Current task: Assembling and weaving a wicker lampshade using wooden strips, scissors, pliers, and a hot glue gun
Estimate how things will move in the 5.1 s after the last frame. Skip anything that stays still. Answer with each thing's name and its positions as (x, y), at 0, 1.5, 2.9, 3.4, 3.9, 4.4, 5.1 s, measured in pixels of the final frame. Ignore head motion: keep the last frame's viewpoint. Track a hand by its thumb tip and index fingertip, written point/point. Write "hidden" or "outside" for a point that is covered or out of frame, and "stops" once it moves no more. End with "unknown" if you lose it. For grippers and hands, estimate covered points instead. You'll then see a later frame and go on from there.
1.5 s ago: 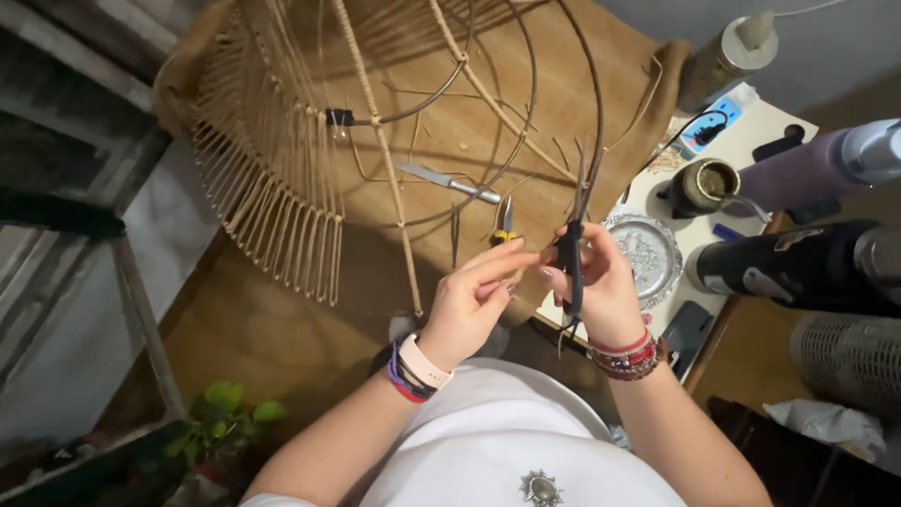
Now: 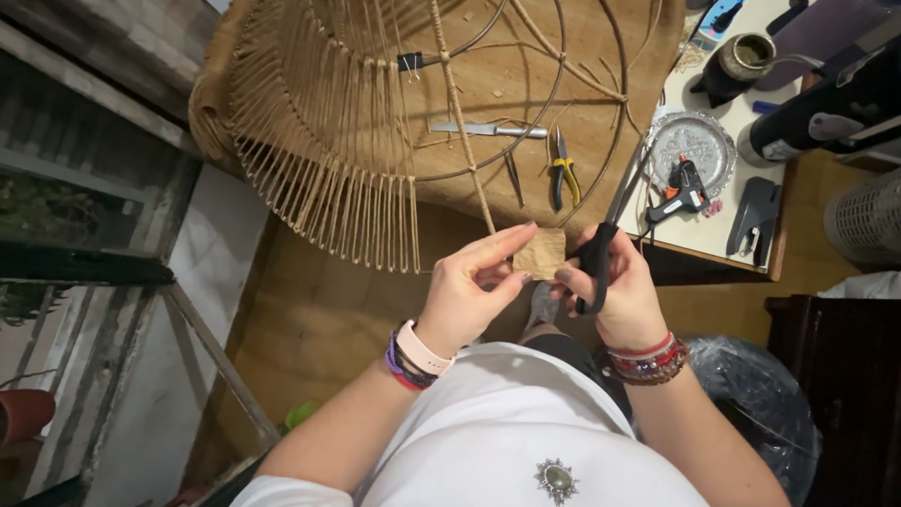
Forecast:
black-handled scissors: (608, 225) (565, 284) (602, 255) (658, 303) (656, 343) (630, 339) (545, 304)
brown paper piece: (541, 253) (543, 260) hidden hidden (626, 344) hidden hidden
left hand: (528, 274)/(524, 225) (533, 279)/(532, 231) (490, 268)/(495, 245) (531, 289)/(541, 273) (619, 338)/(635, 332) (621, 325)/(627, 331) (546, 294)/(546, 291)
right hand: (557, 272)/(582, 240) (536, 319)/(543, 300) (567, 278)/(585, 256) (621, 316)/(629, 316) (629, 346)/(633, 346) (612, 331)/(612, 335) (541, 309)/(537, 309)

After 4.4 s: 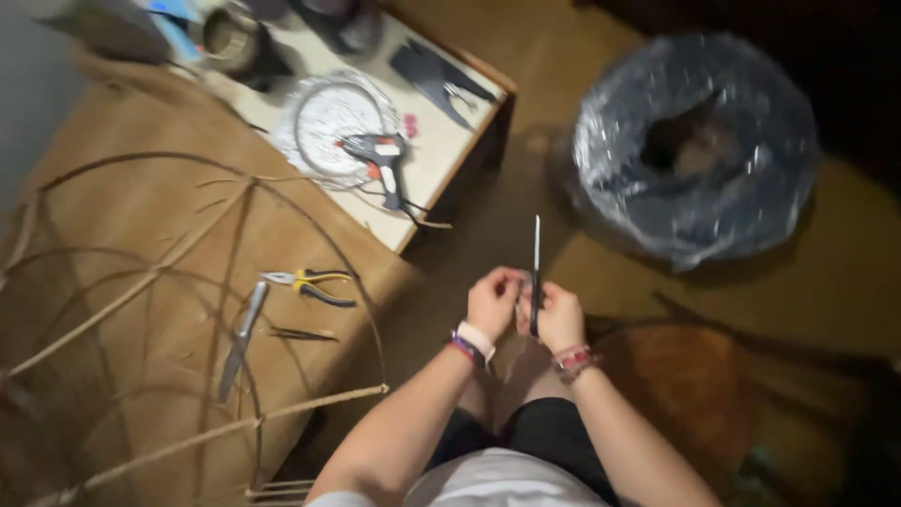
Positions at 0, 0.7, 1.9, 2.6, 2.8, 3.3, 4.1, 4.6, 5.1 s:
black-handled scissors: (535, 276) (488, 267) (530, 247) (639, 271) (682, 285) (537, 350) (239, 266) (382, 444) (417, 479)
brown paper piece: hidden hidden hidden (597, 247) (603, 298) (463, 435) (240, 382) outside outside
left hand: (515, 281)/(524, 276) (480, 259)/(477, 256) (496, 239)/(495, 233) (590, 255)/(555, 188) (604, 295)/(557, 204) (429, 426)/(372, 313) (234, 401)/(194, 403) outside outside
right hand: (516, 301)/(522, 299) (491, 278)/(490, 279) (528, 256)/(535, 245) (607, 267)/(609, 265) (618, 299)/(643, 274) (488, 385)/(503, 345) (265, 351)/(257, 315) (433, 466)/(408, 456) (481, 484)/(450, 480)

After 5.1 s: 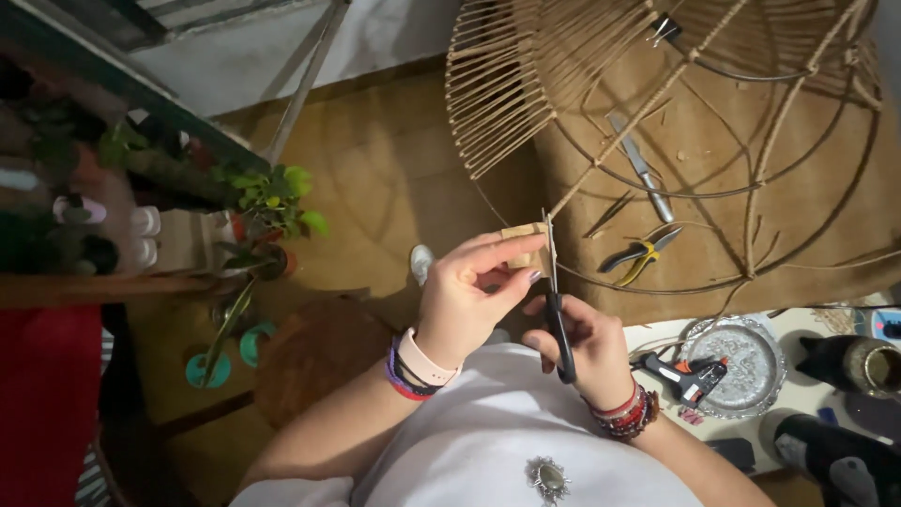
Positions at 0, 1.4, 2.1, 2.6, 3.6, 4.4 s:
black-handled scissors: (555, 296) (601, 354) (619, 361) (641, 361) (629, 351) (629, 343)
brown paper piece: (524, 244) (565, 318) (571, 311) (572, 339) (581, 340) (610, 327)
left hand: (536, 269)/(541, 234) (548, 353)/(582, 316) (551, 347)/(587, 307) (556, 352)/(588, 332) (567, 350)/(602, 329) (590, 331)/(632, 310)
right hand: (523, 337)/(531, 310) (625, 414)/(598, 371) (641, 416)/(630, 382) (659, 420)/(640, 382) (648, 400)/(639, 370) (645, 388)/(651, 368)

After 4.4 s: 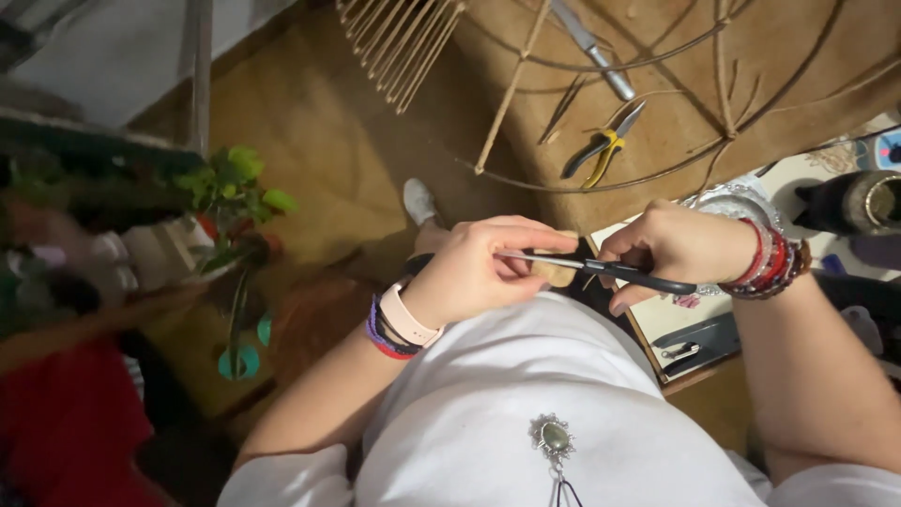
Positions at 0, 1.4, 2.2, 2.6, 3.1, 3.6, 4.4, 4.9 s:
black-handled scissors: (591, 266) (657, 292) (607, 312) (586, 305) (600, 256) (632, 174) (670, 130) (670, 130)
brown paper piece: (555, 265) (626, 257) (568, 303) (556, 300) (559, 239) (575, 131) (600, 83) (600, 83)
left hand: (535, 273)/(574, 240) (602, 265)/(633, 143) (560, 298)/(582, 184) (547, 300)/(560, 186) (539, 240)/(534, 162) (559, 142)/(564, 131) (618, 264)/(638, 264) (577, 451)/(582, 450)
right hand: (614, 311)/(619, 286) (648, 345)/(634, 311) (605, 355)/(611, 335) (582, 353)/(590, 326) (583, 289)/(589, 283) (612, 207)/(635, 198) (591, 281)/(636, 282) (541, 435)/(567, 456)

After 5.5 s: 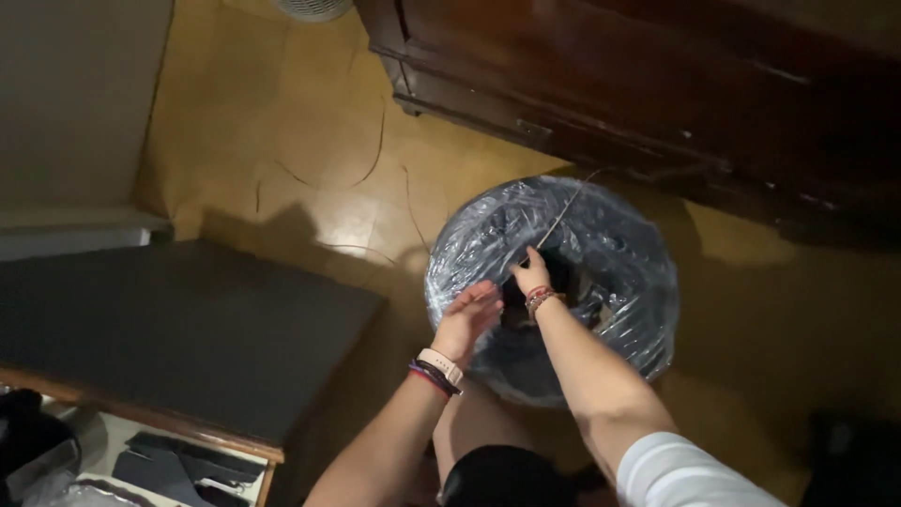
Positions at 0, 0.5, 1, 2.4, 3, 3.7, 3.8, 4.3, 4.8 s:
long tan wicker strand: (556, 223) (472, 343) outside outside outside outside outside outside outside
left hand: (485, 305)/(489, 284) (464, 361)/(466, 326) outside outside outside outside outside outside outside
right hand: (511, 266)/(527, 248) (477, 334)/(473, 337) outside outside outside outside outside outside outside

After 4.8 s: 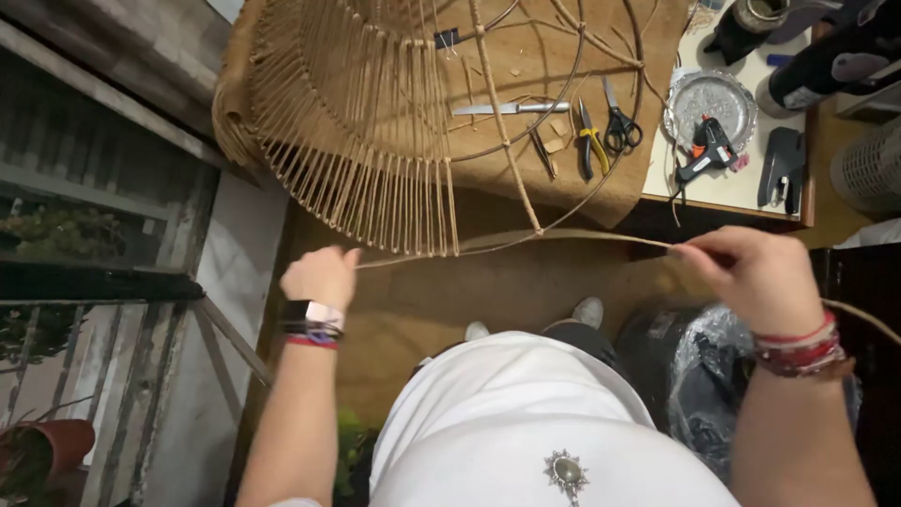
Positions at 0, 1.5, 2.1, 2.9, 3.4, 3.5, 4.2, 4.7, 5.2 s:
black-handled scissors: (617, 118) (617, 118) (617, 118) (617, 118) (617, 118) (617, 118) (599, 131) (667, 149) (848, 302)
long tan wicker strand: (535, 235) (556, 238) (545, 270) (553, 248) (608, 218) (622, 199) (638, 165) (632, 193) (669, 278)
left hand: (368, 247)/(350, 261) (442, 265)/(436, 239) (519, 272)/(526, 255) (497, 252)/(492, 217) (608, 233)/(612, 180) (595, 211)/(601, 198) (602, 168)/(603, 178) (597, 194)/(600, 205) (589, 306)/(606, 296)
right hand: (668, 255)/(674, 251) (617, 250)/(622, 249) (570, 267)/(572, 265) (607, 246)/(615, 243) (619, 219)/(623, 218) (639, 200)/(641, 201) (604, 147)/(613, 146) (670, 181)/(666, 154) (798, 281)/(819, 292)

